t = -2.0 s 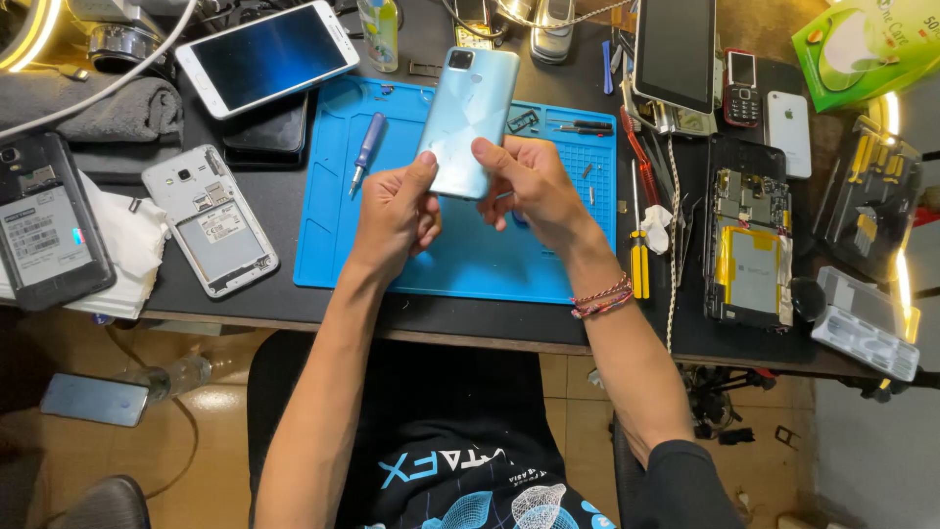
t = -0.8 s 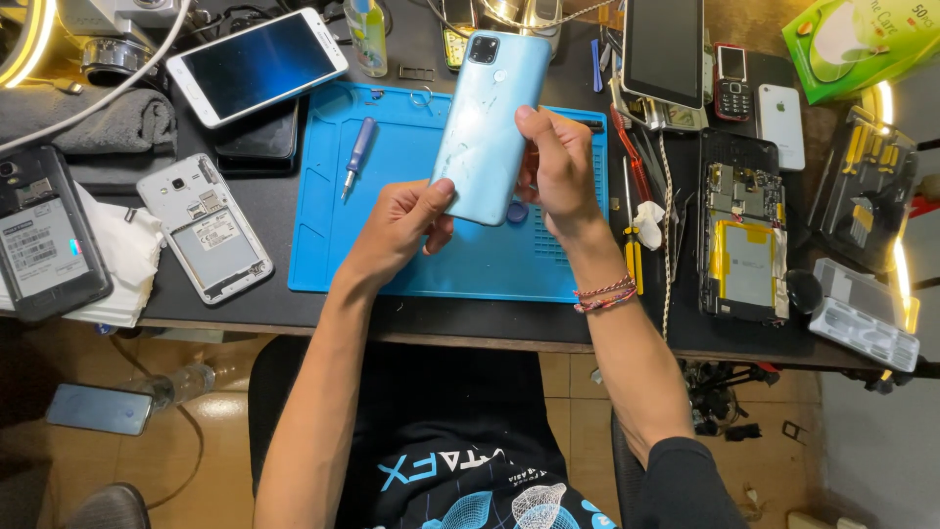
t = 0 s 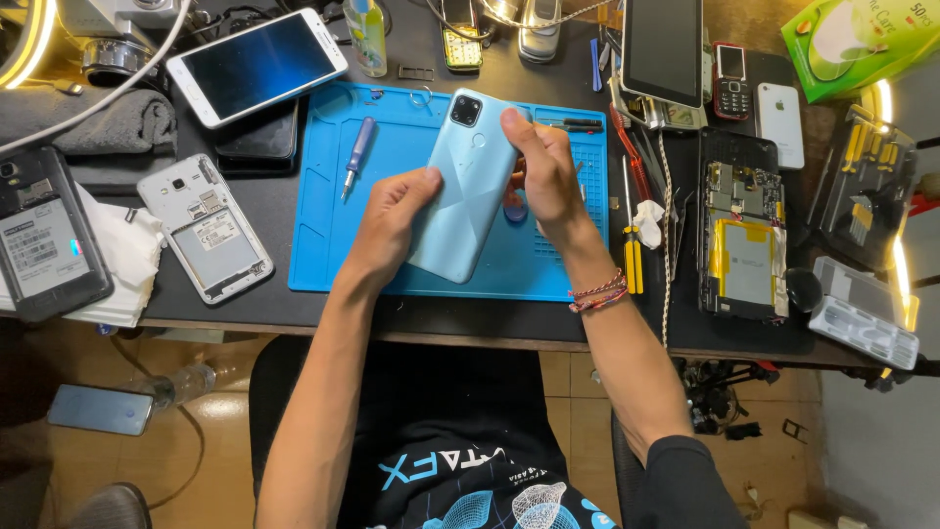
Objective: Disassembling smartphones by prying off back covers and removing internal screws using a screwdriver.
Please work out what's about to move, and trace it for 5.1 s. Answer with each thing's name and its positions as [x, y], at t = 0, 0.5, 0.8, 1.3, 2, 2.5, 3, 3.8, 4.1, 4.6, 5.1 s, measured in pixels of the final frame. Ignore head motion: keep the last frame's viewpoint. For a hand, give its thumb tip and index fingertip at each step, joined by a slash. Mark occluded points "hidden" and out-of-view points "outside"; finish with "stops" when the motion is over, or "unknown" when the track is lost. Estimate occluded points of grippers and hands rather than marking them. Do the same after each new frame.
light blue smartphone: [467, 185] [430, 163] [453, 193] [481, 148] [476, 154] [479, 143] [463, 186] [468, 171] [471, 166] [430, 186] [309, 214]
left hand: [436, 171]/[438, 208] [404, 145]/[419, 203] [446, 163]/[453, 221] [449, 148]/[474, 134] [446, 136]/[459, 149] [459, 145]/[454, 139] [426, 185]/[429, 150] [497, 181]/[464, 130] [468, 161]/[505, 173] [403, 185]/[401, 188] [199, 218]/[197, 263]
right hand: [507, 113]/[493, 163] [492, 118]/[472, 120] [470, 172]/[486, 113] [494, 143]/[543, 129] [496, 136]/[509, 133] [490, 135]/[526, 105] [485, 136]/[502, 94] [501, 125]/[504, 90] [503, 162]/[513, 105] [431, 210]/[460, 113] [296, 220]/[310, 134]

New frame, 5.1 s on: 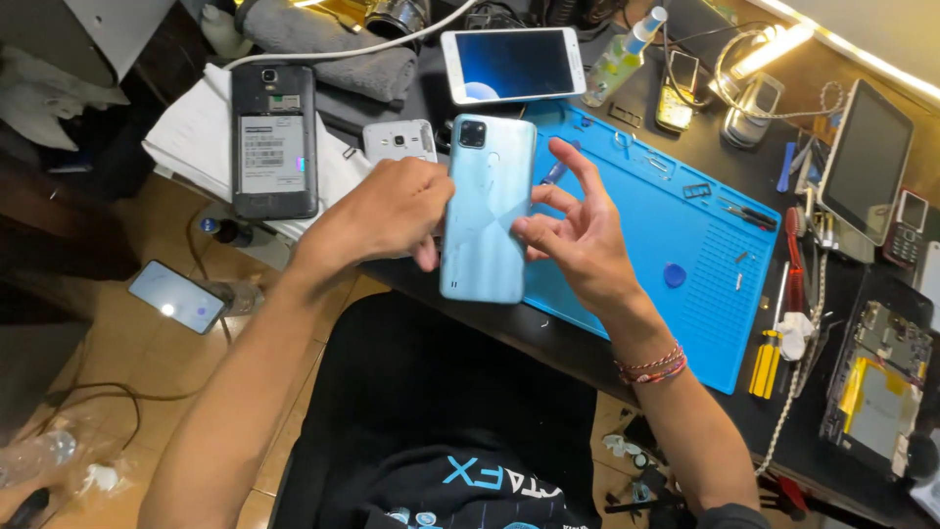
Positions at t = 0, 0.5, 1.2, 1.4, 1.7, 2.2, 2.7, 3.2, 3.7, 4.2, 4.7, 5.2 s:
light blue smartphone: [488, 209] [470, 210] [505, 208] [510, 216] [485, 230] [460, 207] [417, 217] stops
white phone without back cover: [399, 147] [398, 148] [407, 166] [398, 174] [385, 170] [416, 174] [511, 196] [635, 256] [627, 266] [621, 262] stops
left hand: [452, 192]/[434, 230] [415, 192]/[412, 173] [446, 227]/[406, 164] [435, 237]/[392, 154] [397, 238]/[366, 130] [441, 235]/[387, 130] [533, 257]/[493, 148] [600, 262]/[607, 203] [600, 266]/[611, 246] [592, 261]/[603, 242] stops
right hand: [520, 222]/[554, 147] [489, 220]/[515, 146] [521, 213]/[544, 144] [522, 218]/[541, 148] [495, 233]/[512, 161] [443, 237]/[461, 191] [536, 195]/[534, 171] [681, 240]/[668, 216] [681, 252]/[672, 228] [676, 249]/[663, 225] stops

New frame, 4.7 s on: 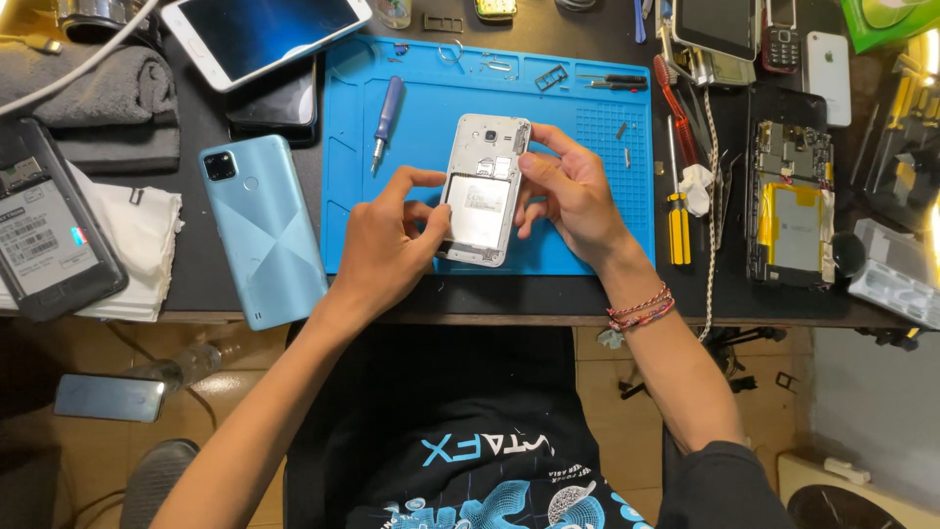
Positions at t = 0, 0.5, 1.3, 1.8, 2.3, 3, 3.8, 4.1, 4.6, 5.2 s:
white phone without back cover: [483, 190] [482, 190] [479, 172] [481, 176] [478, 184] [463, 187] [435, 195] [286, 207] [262, 214] [256, 220]
left hand: [442, 211]/[445, 184] [442, 211]/[443, 186] [448, 211]/[438, 169] [441, 201]/[440, 172] [434, 212]/[440, 176] [422, 213]/[439, 201] [393, 220]/[397, 199] [226, 253]/[221, 215] [180, 237]/[175, 208] outside
right hand: [521, 157]/[507, 134] [522, 159]/[508, 131] [507, 174]/[514, 116] [504, 177]/[515, 114] [498, 186]/[516, 110] [492, 188]/[490, 154] [456, 212]/[452, 174] [281, 217]/[269, 189] [214, 213]/[204, 187] [82, 257]/[54, 233]

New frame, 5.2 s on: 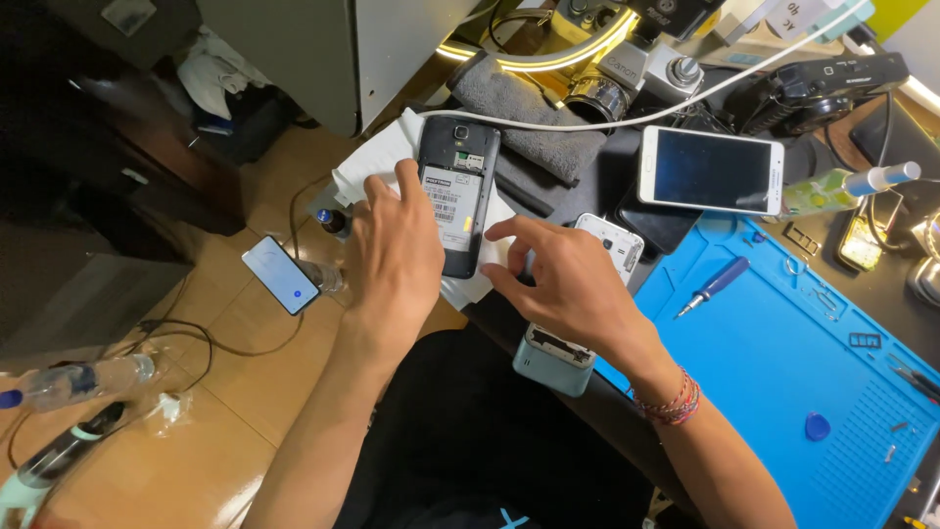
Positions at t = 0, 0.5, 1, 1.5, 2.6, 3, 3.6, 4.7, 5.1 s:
black phone with barcode label: [452, 195] [450, 201] [493, 210] [742, 350] [830, 412] [831, 435] [831, 430] [821, 418] [805, 396]
left hand: [413, 221]/[405, 182] [410, 218]/[390, 164] [475, 224]/[464, 144] [745, 351]/[780, 294] [898, 377]/[896, 371] [922, 399]/[910, 398] [933, 424]/[907, 400] [913, 401]/[919, 346] [897, 389]/[905, 333]
right hand: [493, 271]/[485, 240] [508, 258]/[501, 212] [547, 231]/[556, 172] [820, 358]/[850, 295] [930, 421]/outside [937, 431]/outside [927, 428]/outside [930, 425]/outside [885, 418]/[933, 374]

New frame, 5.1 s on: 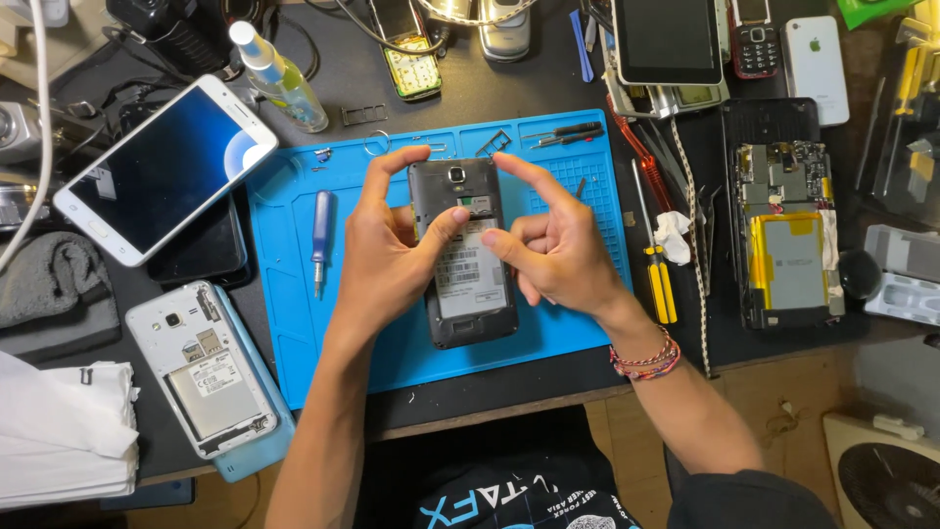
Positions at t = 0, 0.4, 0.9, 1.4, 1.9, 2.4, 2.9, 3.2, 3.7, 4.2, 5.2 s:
black phone with barcode label: [464, 253] [459, 250] [476, 254] [479, 256] [481, 256] [485, 261] [547, 287] [673, 296] [720, 296] [751, 290] [802, 263]
opened device with yellow-taped battery: [783, 215] [783, 215] [783, 215] [783, 215] [783, 215] [783, 215] [783, 215] [783, 215] [783, 215] [795, 210] [795, 148]
left hand: [464, 215]/[433, 155] [451, 207]/[424, 160] [475, 223]/[450, 167] [479, 222]/[455, 172] [479, 225]/[462, 170] [473, 219]/[453, 158] [516, 191]/[522, 223] [661, 196]/[641, 252] [715, 190]/[705, 249] [754, 192]/[756, 241] [813, 165]/[805, 216]
right hand: [487, 240]/[497, 159] [486, 249]/[490, 171] [504, 228]/[501, 162] [512, 220]/[502, 193] [510, 223]/[504, 195] [508, 225]/[497, 209] [588, 237]/[564, 237] [729, 227]/[696, 250] [774, 220]/[737, 250] [902, 214]/[902, 205] [866, 226]/[889, 203]

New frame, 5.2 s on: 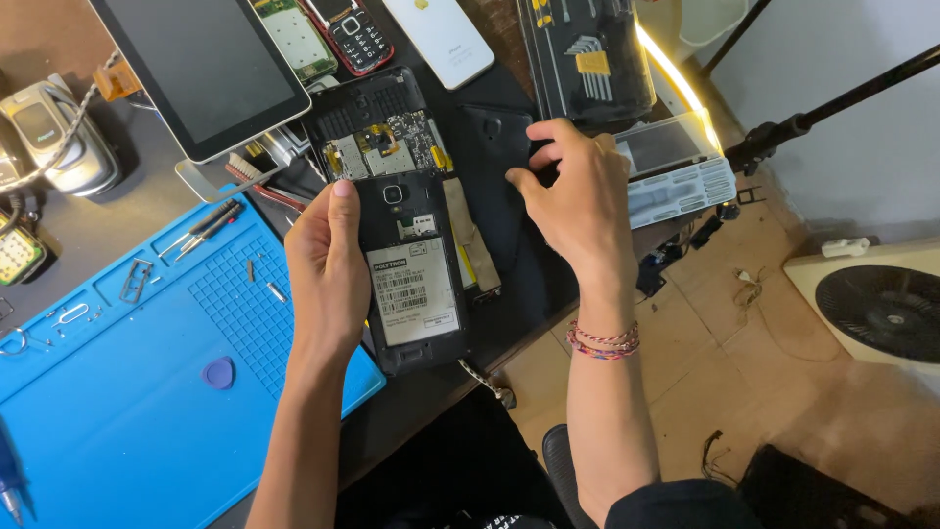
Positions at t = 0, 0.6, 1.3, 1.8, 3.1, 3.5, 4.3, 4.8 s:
black phone with barcode label: [408, 273] [405, 275] [311, 300] [313, 282] [286, 293] [317, 267] [341, 289] [351, 264]
black phone back cover: [502, 159] [519, 142] [280, 265] [357, 237] [319, 258] [318, 260] [341, 287] [350, 263]
left hand: [346, 181]/[383, 228] [336, 187]/[366, 238] [199, 211]/[270, 199] [222, 209]/[278, 218] [190, 208]/[254, 218] [238, 204]/[267, 203] [268, 214]/[298, 244] [301, 216]/[325, 270]
right hand: [511, 177]/[524, 142] [564, 122]/[569, 92] [310, 250]/[287, 242] [370, 194]/[379, 159] [322, 205]/[332, 175] [319, 217]/[331, 174] [347, 194]/[364, 226] [380, 159]/[395, 218]

